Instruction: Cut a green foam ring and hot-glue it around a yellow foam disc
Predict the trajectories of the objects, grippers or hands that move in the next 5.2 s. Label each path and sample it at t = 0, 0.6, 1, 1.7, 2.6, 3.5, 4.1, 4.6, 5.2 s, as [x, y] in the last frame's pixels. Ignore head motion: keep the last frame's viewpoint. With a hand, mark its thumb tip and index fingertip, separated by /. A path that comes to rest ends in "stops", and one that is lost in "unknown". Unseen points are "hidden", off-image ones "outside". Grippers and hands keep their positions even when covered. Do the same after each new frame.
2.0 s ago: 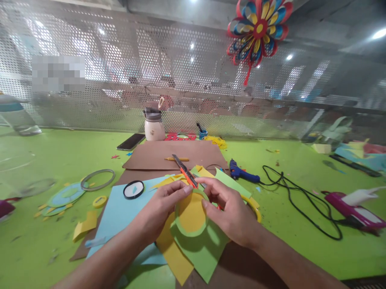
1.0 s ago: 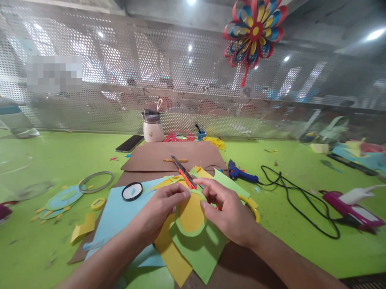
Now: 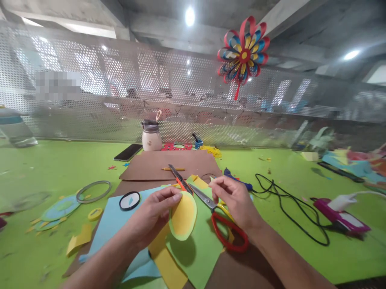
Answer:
yellow foam disc with green ring: [183, 215] [187, 222] [186, 202] [188, 199] [186, 199] [174, 196] [179, 197] [184, 194] [183, 194]
left hand: [183, 196]/[183, 200] [180, 200]/[183, 207] [180, 190]/[182, 193] [180, 193]/[184, 190] [178, 189]/[181, 190] [170, 185]/[171, 186] [173, 186]/[177, 184] unknown
right hand: [212, 184]/[213, 192] [211, 201]/[208, 201] [211, 200]/[210, 203] [207, 203]/[204, 203] [199, 232]/[187, 218] [201, 189]/[200, 189] [192, 196]/[193, 199] [199, 197]/[195, 197] [192, 207]/[186, 200]

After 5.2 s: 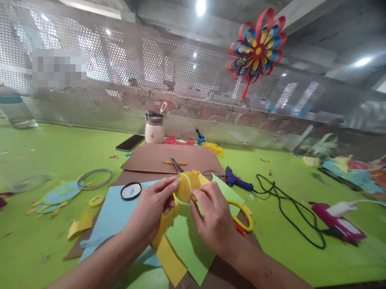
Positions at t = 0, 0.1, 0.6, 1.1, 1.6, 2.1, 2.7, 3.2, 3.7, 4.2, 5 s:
yellow foam disc with green ring: [187, 188] [186, 187] [185, 185] [186, 188] [185, 189] [182, 182] [184, 180] [183, 181] [183, 182] [182, 184] [184, 184]
blue hot glue gun: [236, 180] [236, 180] [236, 180] [236, 180] [236, 180] [236, 180] [233, 177] [249, 165] [229, 195] [222, 201] [222, 199]
left hand: [180, 183]/[182, 178] [179, 183]/[181, 178] [179, 181]/[180, 177] [179, 183]/[179, 181] [179, 184]/[178, 182] [176, 178]/[175, 178] [179, 178]/[176, 176] [176, 176]/[173, 176] [176, 178]/[173, 177] [178, 180]/[178, 180] [178, 182]/[180, 182]
right hand: [196, 201]/[190, 194] [193, 205]/[188, 195] [190, 214]/[186, 197] [187, 216]/[182, 195] [186, 221]/[183, 196] [246, 170]/[244, 172] [236, 177]/[235, 172] [245, 168]/[243, 166] [225, 207]/[216, 188] [219, 210]/[212, 194] [220, 209]/[215, 194]

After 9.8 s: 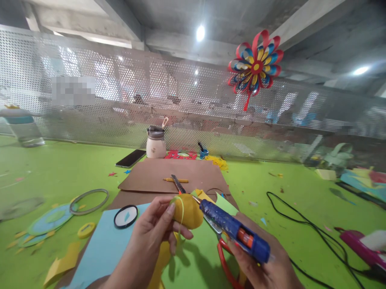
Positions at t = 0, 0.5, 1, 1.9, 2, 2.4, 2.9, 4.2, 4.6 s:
yellow foam disc with green ring: [187, 211] [187, 210] [190, 214] [186, 209] [185, 210] [180, 204] [182, 208] [184, 213] [187, 216]
blue hot glue gun: [234, 229] [234, 229] [228, 231] [233, 231] [232, 231] [234, 230] [248, 203] [252, 194] [252, 194]
left hand: [180, 207]/[179, 205] [180, 205]/[179, 204] [183, 209]/[183, 206] [179, 205]/[179, 202] [179, 204]/[178, 202] [174, 200]/[172, 199] [174, 200]/[175, 199] [179, 206]/[180, 204] [181, 208]/[180, 207]
right hand: [233, 246]/[226, 226] [233, 246]/[226, 228] [229, 251]/[221, 230] [233, 247]/[225, 227] [233, 247]/[226, 228] [234, 244]/[226, 227] [246, 213]/[245, 210] [263, 176]/[263, 173] [197, 219]/[198, 195]

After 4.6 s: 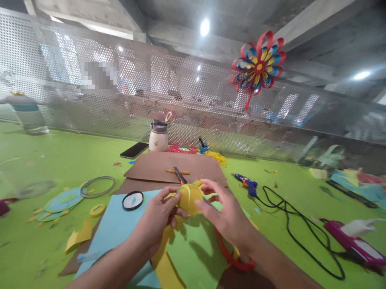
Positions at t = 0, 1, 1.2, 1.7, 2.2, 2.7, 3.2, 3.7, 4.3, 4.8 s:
yellow foam disc with green ring: [190, 199] [195, 208] [194, 208] [196, 210] [197, 212] [198, 213] [202, 222] stops
left hand: [185, 191]/[183, 192] [191, 198]/[190, 198] [191, 198]/[190, 198] [192, 200]/[191, 201] [192, 201]/[191, 203] [192, 201]/[192, 205] [199, 208]/[200, 212] [197, 208]/[198, 214] [195, 208]/[197, 213] [193, 207]/[195, 211]
right hand: [199, 201]/[200, 182] [204, 201]/[206, 181] [204, 202]/[205, 181] [206, 201]/[207, 181] [209, 201]/[207, 184] [211, 198]/[208, 184] [205, 203]/[204, 183] [205, 204]/[205, 182] [213, 197]/[210, 181] [213, 197]/[211, 179]

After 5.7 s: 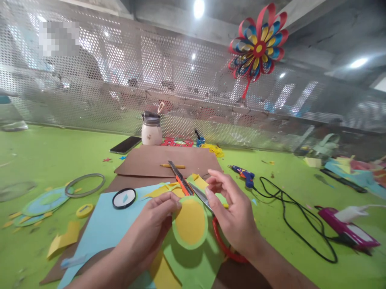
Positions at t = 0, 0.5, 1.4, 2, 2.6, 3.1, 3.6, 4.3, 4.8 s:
yellow foam disc with green ring: [190, 222] [188, 223] [188, 217] [190, 208] [194, 228] [194, 221] [188, 209] [187, 200] [185, 200]
left hand: [183, 206]/[183, 209] [181, 205]/[181, 207] [179, 202]/[178, 206] [181, 198]/[180, 203] [196, 212]/[196, 216] [191, 202]/[187, 214] [183, 194]/[183, 203] [180, 195]/[178, 197] [177, 190]/[177, 193]
right hand: [210, 192]/[208, 173] [203, 196]/[203, 177] [205, 193]/[204, 175] [201, 202]/[202, 180] [203, 220]/[187, 196] [212, 197]/[207, 179] [212, 191]/[213, 200] [210, 198]/[211, 206] [210, 197]/[210, 189]

